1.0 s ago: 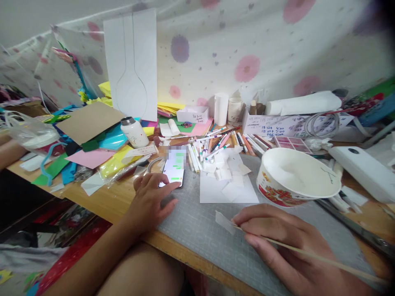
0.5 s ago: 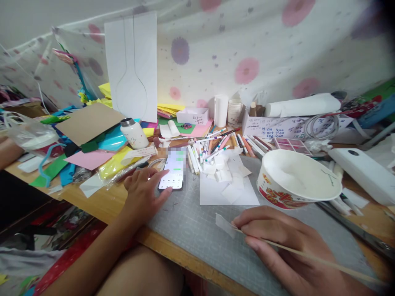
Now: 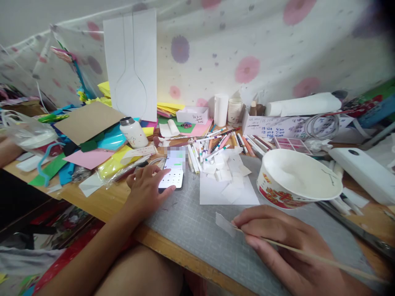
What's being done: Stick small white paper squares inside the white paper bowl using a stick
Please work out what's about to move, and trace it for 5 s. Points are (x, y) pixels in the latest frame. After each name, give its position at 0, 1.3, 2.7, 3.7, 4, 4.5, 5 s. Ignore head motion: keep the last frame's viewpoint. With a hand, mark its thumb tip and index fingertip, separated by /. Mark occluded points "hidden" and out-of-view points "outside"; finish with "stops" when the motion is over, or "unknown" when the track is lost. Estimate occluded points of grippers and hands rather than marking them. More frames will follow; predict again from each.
thin wooden stick: (302, 252) (304, 254) (302, 255) (301, 254) (302, 255) (298, 255) (293, 251)
left hand: (169, 184)/(168, 171) (173, 192)/(174, 177) (161, 185)/(160, 178) (169, 187)/(168, 175) (163, 189)/(162, 178) (163, 185)/(161, 175) (167, 186)/(166, 173)

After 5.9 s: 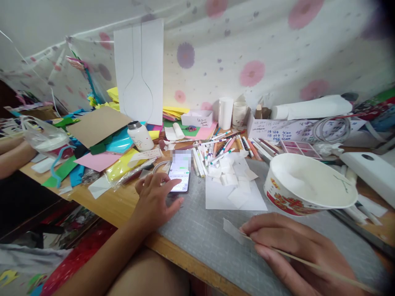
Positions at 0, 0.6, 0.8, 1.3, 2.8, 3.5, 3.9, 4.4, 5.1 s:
thin wooden stick: (307, 263) (308, 264) (310, 265) (309, 265) (314, 268) (315, 271) (314, 272) (316, 274) (317, 275)
left hand: (176, 194)/(178, 182) (163, 191)/(167, 185) (166, 193)/(169, 186) (172, 193)/(176, 180) (178, 175)/(178, 165) (164, 175)/(165, 167) (165, 179)/(168, 172) (167, 186)/(172, 176) (160, 197)/(175, 196)
right hand: (261, 231)/(252, 245) (267, 237)/(255, 248) (267, 236)/(256, 248) (264, 232)/(256, 245) (263, 237)/(258, 249) (261, 241)/(255, 251) stops

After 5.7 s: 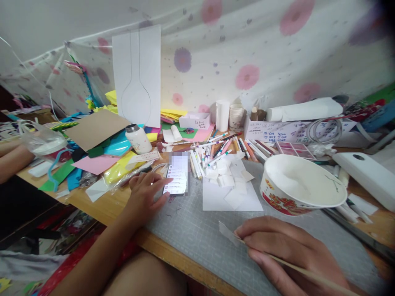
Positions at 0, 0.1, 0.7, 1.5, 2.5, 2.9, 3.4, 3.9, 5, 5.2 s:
thin wooden stick: (303, 271) (302, 270) (301, 268) (303, 271) (303, 270) (303, 270) (307, 275) (308, 274) (320, 250) (318, 253)
left hand: (164, 190)/(171, 183) (166, 185)/(170, 177) (175, 182)/(179, 175) (172, 182)/(173, 174) (175, 159)/(183, 156) (178, 160)/(185, 155) (168, 172)/(177, 170) (170, 188)/(182, 185) (228, 234)/(235, 210) (191, 187)/(196, 184)
right hand: (255, 246)/(246, 253) (254, 245)/(247, 252) (254, 242)/(248, 249) (252, 238)/(247, 247) (255, 241)/(251, 251) (255, 239)/(249, 248) (254, 243)/(250, 251) (257, 242)/(251, 251) (259, 229)/(255, 240) (257, 230)/(251, 242)

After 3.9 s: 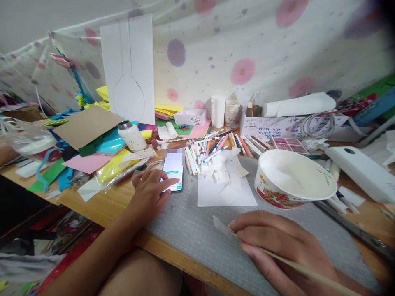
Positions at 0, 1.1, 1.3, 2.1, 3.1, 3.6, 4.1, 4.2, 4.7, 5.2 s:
thin wooden stick: (296, 266) (308, 242) (307, 246) (295, 252) (294, 254) (293, 254) (289, 252) (289, 252) (290, 253) (292, 254)
left hand: (165, 186)/(177, 182) (221, 229)/(228, 205) (185, 184)/(190, 181) (159, 166)/(165, 158) (152, 191)/(161, 189) (158, 188)/(167, 184) (167, 188)/(175, 182) (164, 186)/(171, 179) (157, 190)/(163, 184) (157, 187)/(161, 179)
right hand: (248, 237)/(243, 246) (251, 224)/(246, 235) (249, 225)/(243, 236) (251, 227)/(244, 239) (254, 229)/(242, 240) (252, 230)/(240, 241) stops

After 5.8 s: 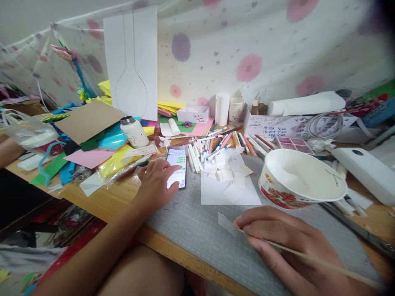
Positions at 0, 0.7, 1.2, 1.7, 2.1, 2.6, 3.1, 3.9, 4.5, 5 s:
thin wooden stick: (304, 256) (298, 255) (294, 254) (299, 239) (297, 240) (296, 238) (297, 239) (304, 238) (308, 242) (302, 244)
small white paper square: (228, 224) (228, 223) (227, 224) (230, 234) (229, 230) stops
left hand: (173, 179)/(179, 169) (158, 176)/(163, 169) (166, 180)/(172, 178) (244, 262)/(246, 207) (246, 249)/(245, 212) (244, 245)/(235, 231) (240, 234)/(229, 225) (167, 155)/(173, 153) (155, 168)/(162, 165) (156, 175)/(164, 178)
right hand: (257, 227)/(248, 239) (254, 230)/(248, 241) (251, 235)/(245, 242) (250, 231)/(249, 238) (251, 233)/(251, 240) (253, 232)/(251, 238) (252, 230)/(251, 238) (255, 223)/(251, 236) (254, 224)/(249, 237) (257, 228)/(250, 239)

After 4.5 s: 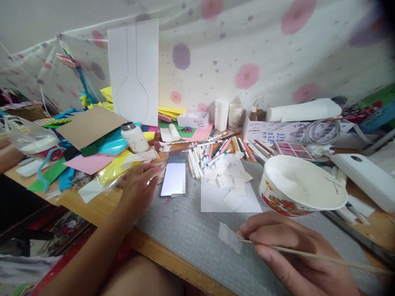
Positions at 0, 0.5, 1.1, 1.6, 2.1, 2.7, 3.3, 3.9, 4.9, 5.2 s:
thin wooden stick: (310, 255) (304, 257) (302, 259) (302, 260) (302, 260) (299, 259) (299, 257) (299, 260) (303, 263) (303, 264)
left hand: (155, 174)/(162, 171) (155, 182)/(163, 184) (151, 183)/(159, 182) (156, 184)/(166, 181) (153, 182)/(161, 181) (155, 182)/(163, 175) (160, 178)/(166, 168) (161, 177)/(167, 171) (158, 184)/(165, 183) (158, 184)/(166, 179)
right hand: (255, 235)/(250, 249) (258, 239)/(251, 251) (260, 245)/(249, 251) (257, 238)/(252, 251) (257, 237)/(252, 251) (255, 240)/(250, 251) (258, 241)/(250, 250) (258, 243)/(249, 251) (261, 246)/(250, 254) (258, 241)/(250, 253)

